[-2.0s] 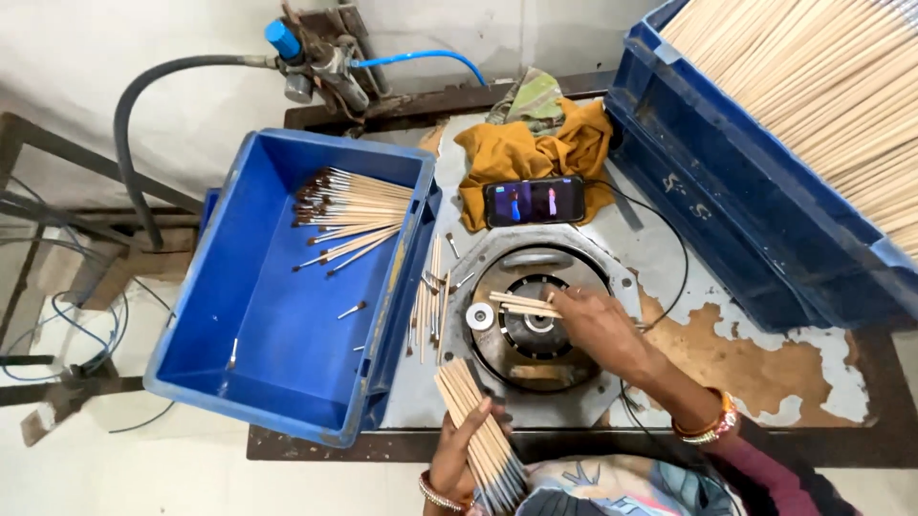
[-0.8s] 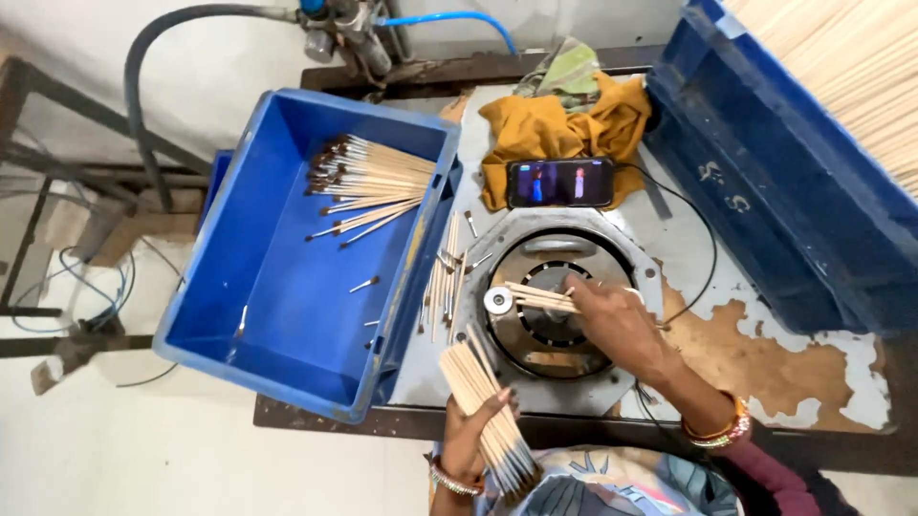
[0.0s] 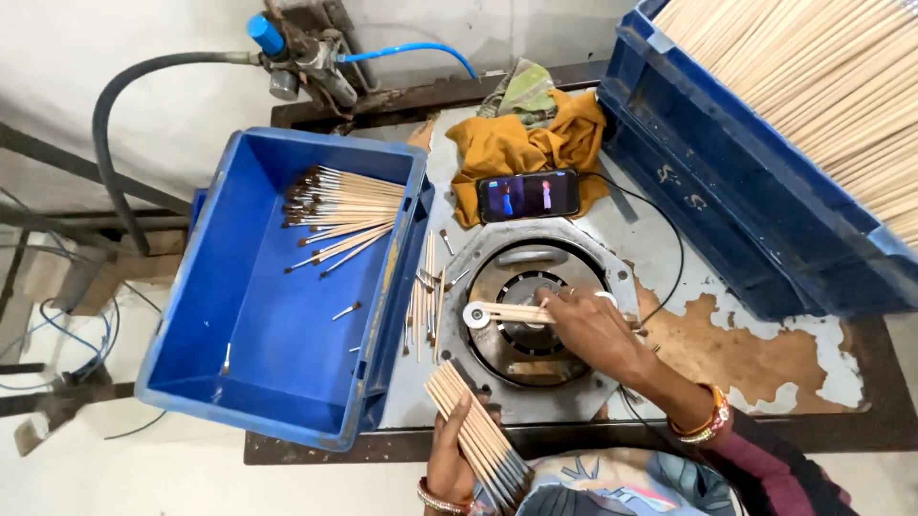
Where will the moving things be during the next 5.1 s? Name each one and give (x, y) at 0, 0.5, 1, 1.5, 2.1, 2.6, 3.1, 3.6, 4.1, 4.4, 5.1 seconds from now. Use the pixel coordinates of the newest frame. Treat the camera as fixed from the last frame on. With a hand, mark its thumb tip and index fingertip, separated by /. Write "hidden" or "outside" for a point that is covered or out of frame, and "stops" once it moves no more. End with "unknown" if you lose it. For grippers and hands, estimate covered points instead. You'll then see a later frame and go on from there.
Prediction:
bunch of wooden paintbrushes: (545, 315) (519, 385) (539, 315) (557, 343) (526, 341) (544, 313) (524, 392) (539, 320) (583, 318) (538, 312) (550, 314)
left hand: (464, 400)/(471, 395) (498, 419)/(488, 397) (475, 412)/(474, 406) (498, 411)/(491, 393) (492, 414)/(488, 397) (474, 404)/(480, 396) (510, 416)/(502, 391) (478, 416)/(477, 406) (495, 407)/(490, 400) (472, 407)/(474, 398) (478, 404)/(481, 398)
right hand: (553, 312)/(542, 299) (525, 373)/(519, 351) (551, 317)/(541, 301) (547, 369)/(535, 353) (534, 343)/(520, 318) (556, 315)/(543, 301) (532, 399)/(516, 377) (550, 317)/(536, 298) (555, 349)/(553, 331) (549, 315)/(538, 297) (557, 312)/(542, 293)

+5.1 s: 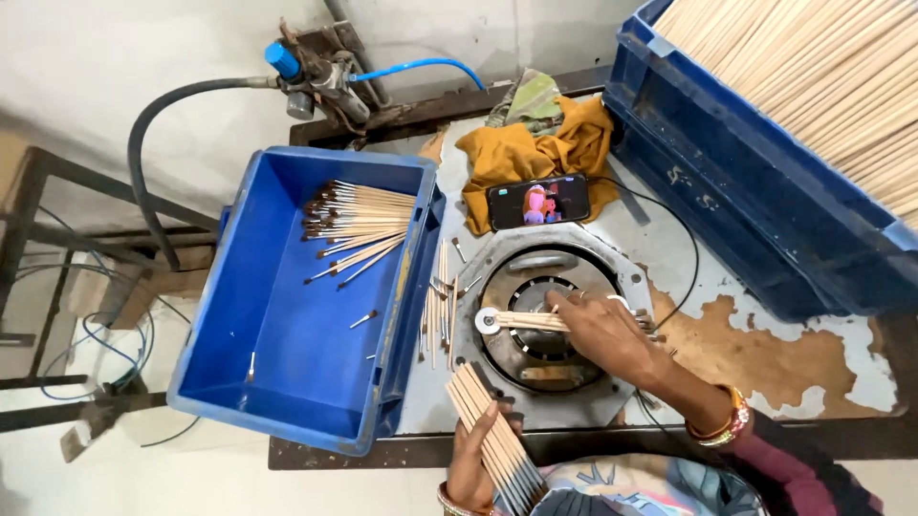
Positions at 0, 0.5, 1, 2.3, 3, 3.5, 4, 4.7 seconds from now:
bunch of wooden paintbrushes: (559, 322) (531, 400) (550, 327) (543, 385) (524, 373) (551, 323) (547, 374) (529, 379)
left hand: (490, 413)/(494, 407) (517, 425)/(510, 404) (490, 425)/(489, 415) (518, 428)/(507, 404) (512, 427)/(504, 406) (495, 418)/(494, 405) (517, 416)/(512, 399) (514, 426)/(507, 405)
right hand: (567, 321)/(552, 301) (533, 389)/(526, 366) (559, 325)/(544, 306) (544, 402)/(537, 385) (530, 380)/(526, 347) (560, 328)/(544, 299) (545, 394)/(541, 373) (534, 381)/(535, 357)

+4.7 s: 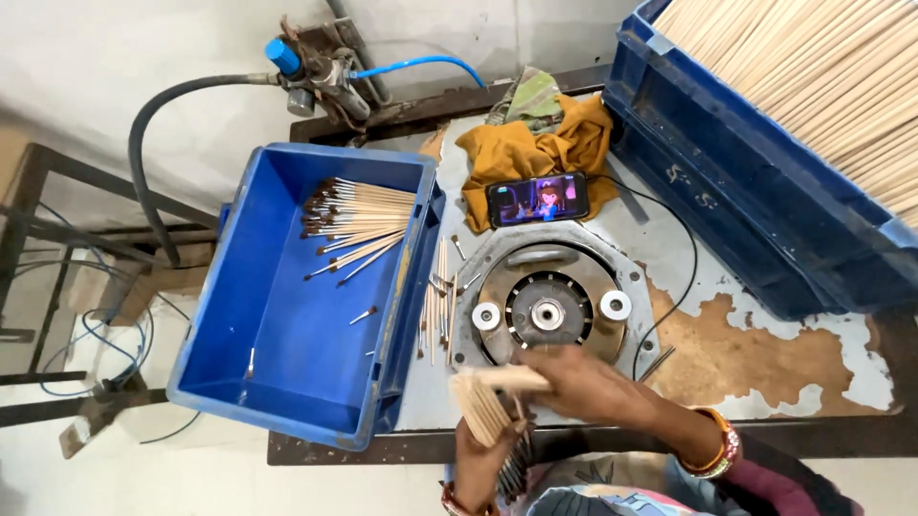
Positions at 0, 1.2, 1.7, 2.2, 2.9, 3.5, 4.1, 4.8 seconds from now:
bunch of wooden paintbrushes: (531, 380) (565, 331) (536, 404) (558, 325) (571, 350) (570, 350) (579, 367) (584, 376)
bunch of wooden paintbrushes: (492, 427) (500, 441) (497, 437) (500, 431) (504, 420) (509, 412) (484, 390) (479, 435)
left hand: (516, 426)/(509, 406) (505, 416)/(506, 412) (520, 423)/(512, 407) (511, 421)/(507, 405) (530, 418)/(523, 400) (540, 417)/(525, 396) (516, 400)/(502, 384) (479, 407)/(479, 398)
right hand: (536, 382)/(537, 358) (579, 333)/(559, 303) (538, 395)/(532, 368) (566, 330)/(553, 304) (544, 368)/(547, 363) (545, 363)/(543, 363) (544, 379)/(547, 351) (562, 418)/(561, 397)

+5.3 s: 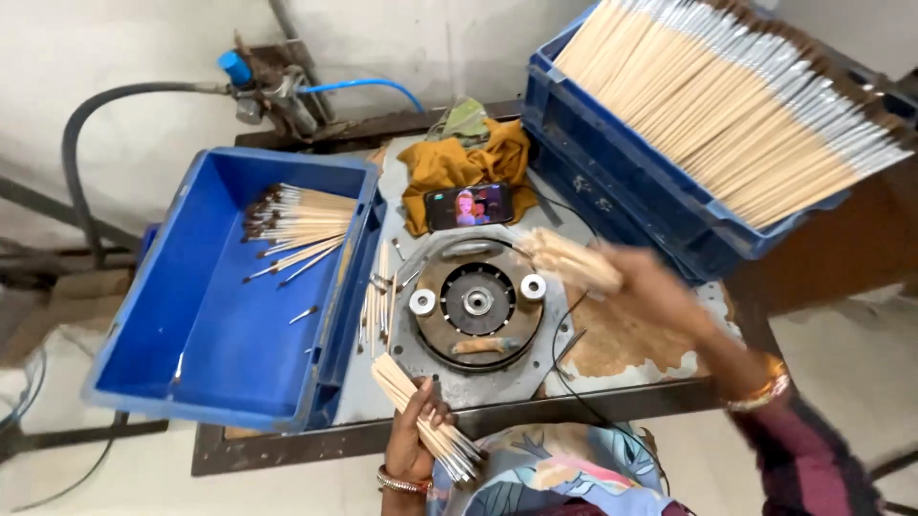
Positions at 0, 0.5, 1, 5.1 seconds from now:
bunch of wooden paintbrushes: (591, 268) (708, 64) (708, 80) hidden
large bunch of wooden paintbrushes: (300, 222) (300, 222) (300, 222) (261, 240)
left hand: (426, 389)/(427, 386) (422, 397)/(422, 394) (434, 395)/(433, 394) (227, 205)/(208, 215)
right hand: (592, 290)/(585, 273) (720, 71)/(693, 52) (649, 119)/(641, 88) unknown

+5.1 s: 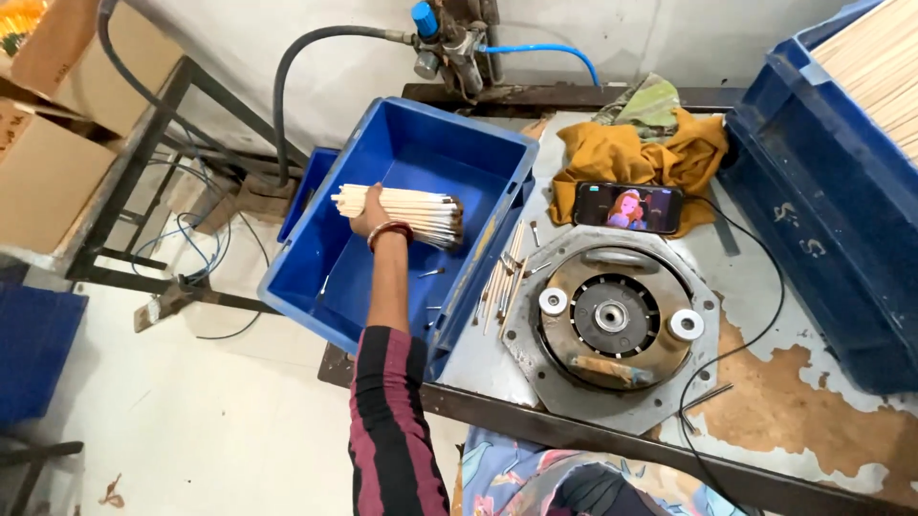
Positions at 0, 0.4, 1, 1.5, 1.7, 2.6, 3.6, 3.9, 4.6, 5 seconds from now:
large bunch of wooden paintbrushes: (400, 214) (471, 280) (531, 453) (517, 446) (505, 437) (528, 434) (523, 419) (513, 430) (515, 418) (510, 434)
small bunch of wooden paintbrushes: hidden hidden hidden (565, 394) (671, 302) (579, 387) (593, 359) (601, 317) (647, 327) (594, 325)
left hand: (379, 178)/(363, 183) (462, 239)/(458, 219) (531, 422)/(539, 390) (531, 417)/(523, 393) (511, 399)/(510, 389) (555, 414)/(548, 380) (544, 399)/(540, 363) (520, 407)/(512, 377) (530, 386)/(520, 359) (519, 410)/(509, 381)

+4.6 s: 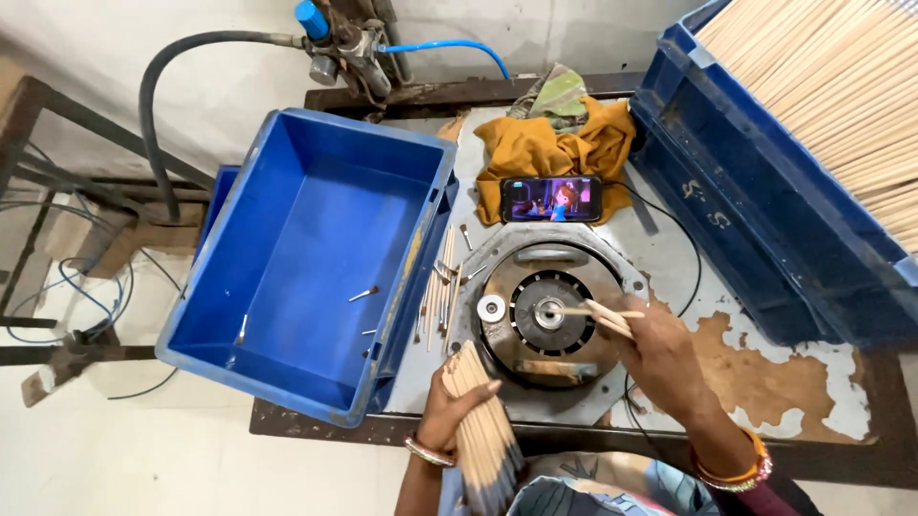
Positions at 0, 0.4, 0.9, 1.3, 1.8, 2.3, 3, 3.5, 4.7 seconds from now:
small bunch of wooden paintbrushes: (610, 318) (554, 317) (587, 333) (643, 312) (551, 313) (563, 310) (554, 359) (552, 312) (587, 325)
left hand: (495, 391)/(482, 361) (486, 415)/(472, 383) (508, 404)/(497, 365) (482, 383)/(472, 366) (485, 408)/(472, 384) (480, 393)/(466, 374) (506, 404)/(496, 370) (488, 409)/(479, 387) (503, 390)/(484, 354)
right hand: (588, 339)/(580, 319) (567, 323)/(559, 311) (572, 363)/(561, 340) (620, 336)/(614, 323) (563, 322)/(559, 314) (583, 332)/(573, 307) (563, 371)/(552, 350) (563, 325)/(552, 312) (572, 351)/(566, 334)

